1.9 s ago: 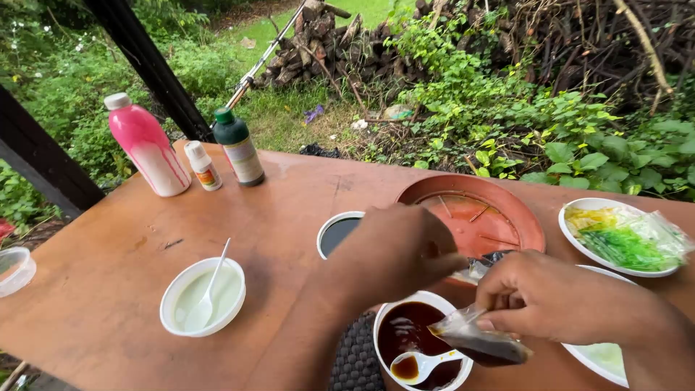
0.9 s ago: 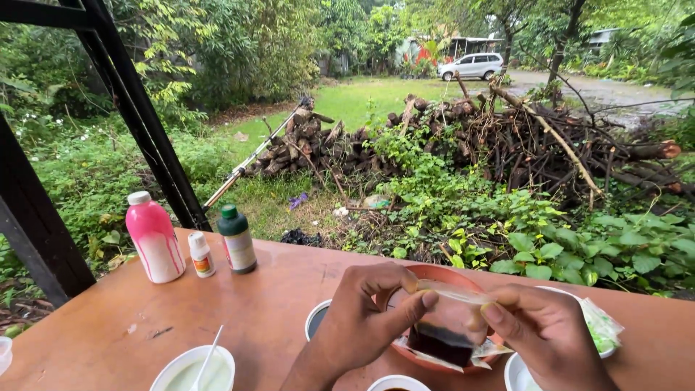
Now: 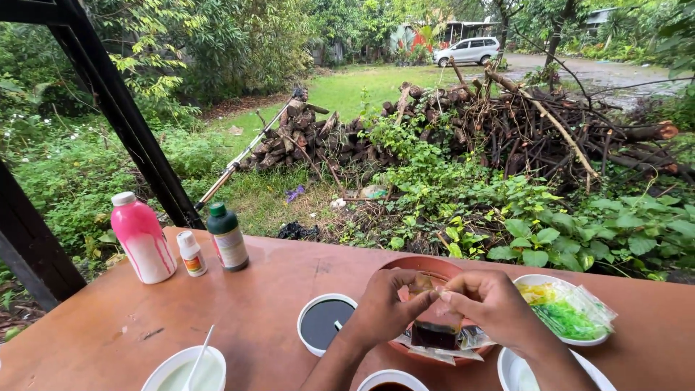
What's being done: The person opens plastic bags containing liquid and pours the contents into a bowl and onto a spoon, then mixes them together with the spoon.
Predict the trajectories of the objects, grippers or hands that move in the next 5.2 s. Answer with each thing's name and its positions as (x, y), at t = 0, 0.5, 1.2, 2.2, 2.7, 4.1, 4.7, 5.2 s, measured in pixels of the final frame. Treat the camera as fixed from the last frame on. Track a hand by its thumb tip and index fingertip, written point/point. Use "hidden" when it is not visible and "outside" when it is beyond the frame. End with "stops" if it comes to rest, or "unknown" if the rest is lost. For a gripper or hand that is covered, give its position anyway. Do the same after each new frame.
small plastic bag of dark liquid: (437, 320) (434, 337) (435, 326) (435, 326) hidden hidden hidden hidden
clear plastic zip bag: hidden hidden hidden (509, 363) (425, 342) (440, 321) (435, 314) (447, 306)
left hand: (438, 291)/(427, 303) (428, 329)/(423, 328) (296, 315)/(310, 291) (412, 350)/(402, 334) (420, 321)/(379, 354) (417, 317)/(399, 330) (428, 325)/(414, 334) (435, 325)/(429, 287)
right hand: (442, 295)/(442, 306) (442, 326)/(443, 332) (544, 359)/(554, 355) (536, 354)/(545, 360) (433, 336)/(453, 345) (445, 313)/(461, 328) (452, 321)/(451, 321) (466, 314)/(456, 297)

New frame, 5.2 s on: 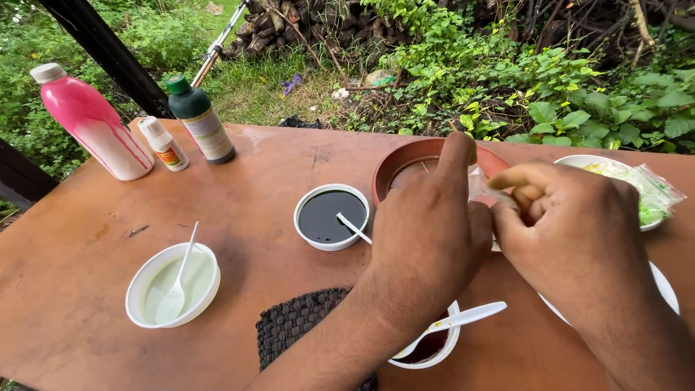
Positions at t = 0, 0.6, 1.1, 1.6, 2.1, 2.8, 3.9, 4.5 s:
clear plastic zip bag: (484, 193) (476, 194) (479, 202) (481, 214) (479, 206) (514, 190) (511, 219) (538, 245)
left hand: (466, 219)/(461, 169) (460, 212)/(450, 207) (455, 215)/(450, 200) (454, 205)/(454, 176) (441, 207)/(450, 171) (498, 192)/(460, 161) (508, 297)/(485, 141) (533, 269)/(535, 209)
right hand: (508, 204)/(496, 182) (487, 206)/(499, 211) (488, 198)/(493, 180) (480, 205)/(485, 177) (494, 217)/(492, 174) (492, 186)/(515, 166) (501, 232)/(516, 191) (496, 249)/(504, 206)

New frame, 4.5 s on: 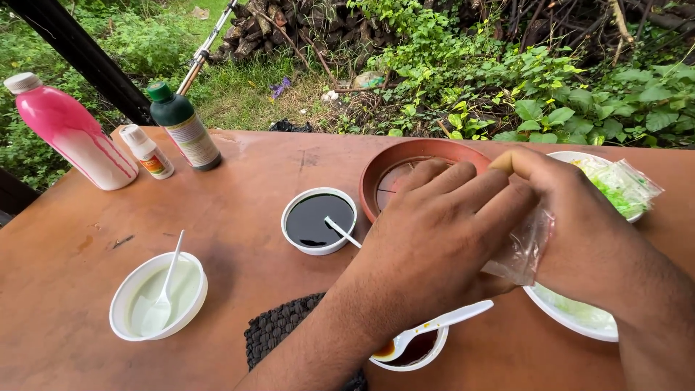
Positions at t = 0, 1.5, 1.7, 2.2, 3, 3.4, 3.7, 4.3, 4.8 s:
clear plastic zip bag: (519, 245) (523, 247) (528, 248) (508, 233) (304, 187) (339, 268) (351, 292) (339, 293) (357, 308)
white plastic spoon with amber stains: (424, 328) (424, 328) (424, 328) (424, 328) (424, 328) (424, 328) (422, 328) (417, 315) (441, 307)
white bowl of brown liquid: (406, 341) (406, 341) (406, 341) (406, 341) (406, 341) (406, 341) (406, 341) (406, 341) (387, 300)
left hand: (515, 269)/(514, 210) (560, 284)/(519, 212) (563, 274)/(517, 225) (552, 274)/(513, 204) (381, 241)/(310, 179) (374, 305)/(345, 265) (379, 322)/(354, 287) (364, 327)/(340, 278) (373, 349)/(364, 276)
right hand: (480, 250)/(486, 206) (510, 251)/(501, 229) (508, 250)/(491, 215) (525, 214)/(536, 187) outside/(502, 127) (495, 290)/(476, 262) (476, 325)/(466, 292) (464, 300)/(445, 291) (503, 284)/(481, 287)

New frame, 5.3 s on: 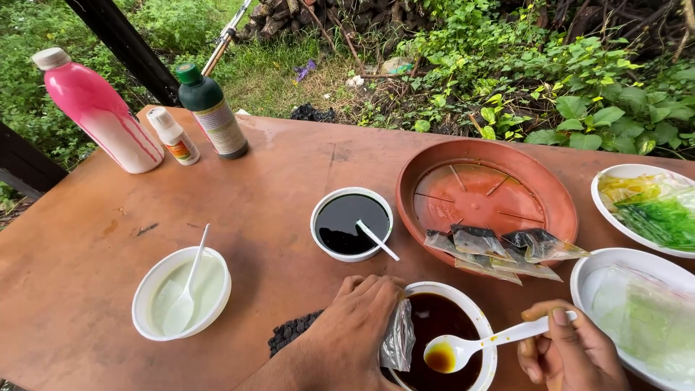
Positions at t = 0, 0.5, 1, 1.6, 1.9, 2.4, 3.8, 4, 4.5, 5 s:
clear plastic zip bag: (397, 335) (408, 350) (410, 347) (412, 346) (412, 347) (411, 345) (407, 344) (401, 337) (390, 326) (388, 335)
white plastic spoon with amber stains: (489, 341) (468, 356) (474, 359) (477, 359) (477, 363) (488, 358) (486, 359) (487, 355) (494, 332) (482, 312)
white bowl of brown liquid: (438, 340) (449, 367) (447, 360) (446, 355) (445, 354) (446, 351) (444, 346) (439, 347) stops
left hand: outside/(408, 299) outside/(410, 310) outside/(417, 308) outside/(412, 313) outside/(414, 314) outside/(417, 306) outside/(419, 295) outside/(413, 290) (421, 372)/(389, 316) (422, 385)/(385, 324)
right hand: (558, 313)/(528, 316) (521, 331)/(503, 321) (518, 334)/(509, 325) (520, 332)/(509, 326) (522, 332)/(511, 328) (545, 325)/(529, 324) (540, 325)/(523, 329) (545, 322)/(526, 321) (565, 310)/(550, 307) (556, 286)/(541, 280)

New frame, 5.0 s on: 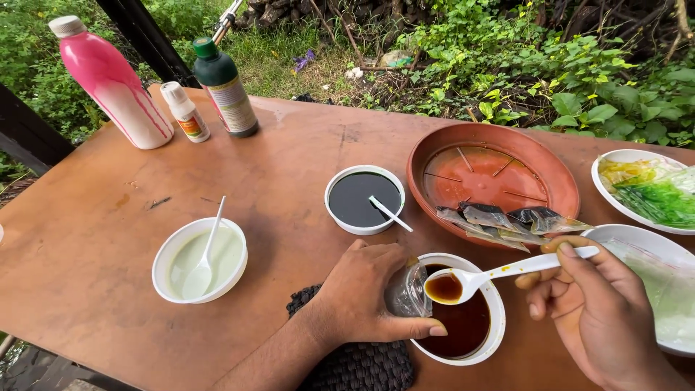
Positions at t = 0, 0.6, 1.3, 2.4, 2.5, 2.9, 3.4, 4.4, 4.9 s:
white plastic spoon with amber stains: (495, 273) (448, 293) (495, 299) (489, 311) (489, 315) (488, 320) (502, 290) (495, 260) (489, 292)
left hand: (442, 334)/(404, 284) (434, 328)/(410, 272) (442, 350)/(414, 265) (441, 369)/(428, 257) (441, 369)/(428, 257) (441, 367)/(429, 258) (442, 322)/(397, 274) (435, 319)/(396, 270) (432, 364)/(418, 264)
right hand: (563, 251)/(548, 247) (467, 295)/(456, 279) (564, 265)/(541, 277) (547, 271)/(526, 285) (543, 273)/(521, 288) (539, 272)/(518, 288) (569, 253)/(553, 264) (585, 238)/(559, 234) (554, 263)/(530, 269)

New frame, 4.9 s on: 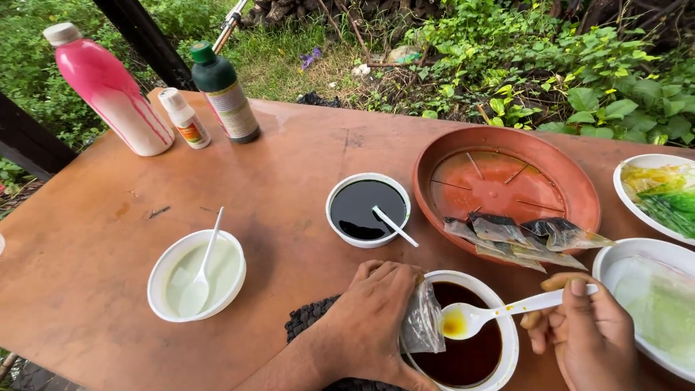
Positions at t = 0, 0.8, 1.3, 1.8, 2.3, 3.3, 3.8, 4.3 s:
white plastic spoon with amber stains: (503, 311) (503, 329) (503, 338) (507, 344) (505, 332) (519, 296) (468, 353) (495, 314)
left hand: outside/(425, 285) outside/(431, 283) outside/(430, 287) outside/(430, 282) (451, 379)/(425, 269) (447, 359)/(429, 293) (446, 363)/(428, 295) (429, 339)/(405, 299)
right hand: (575, 282)/(548, 287) (574, 285)/(546, 297) (567, 288)/(541, 302) (568, 283)/(541, 303) (568, 281)/(542, 294) (610, 256)/(578, 268) outside/(482, 352) (579, 278)/(543, 287)

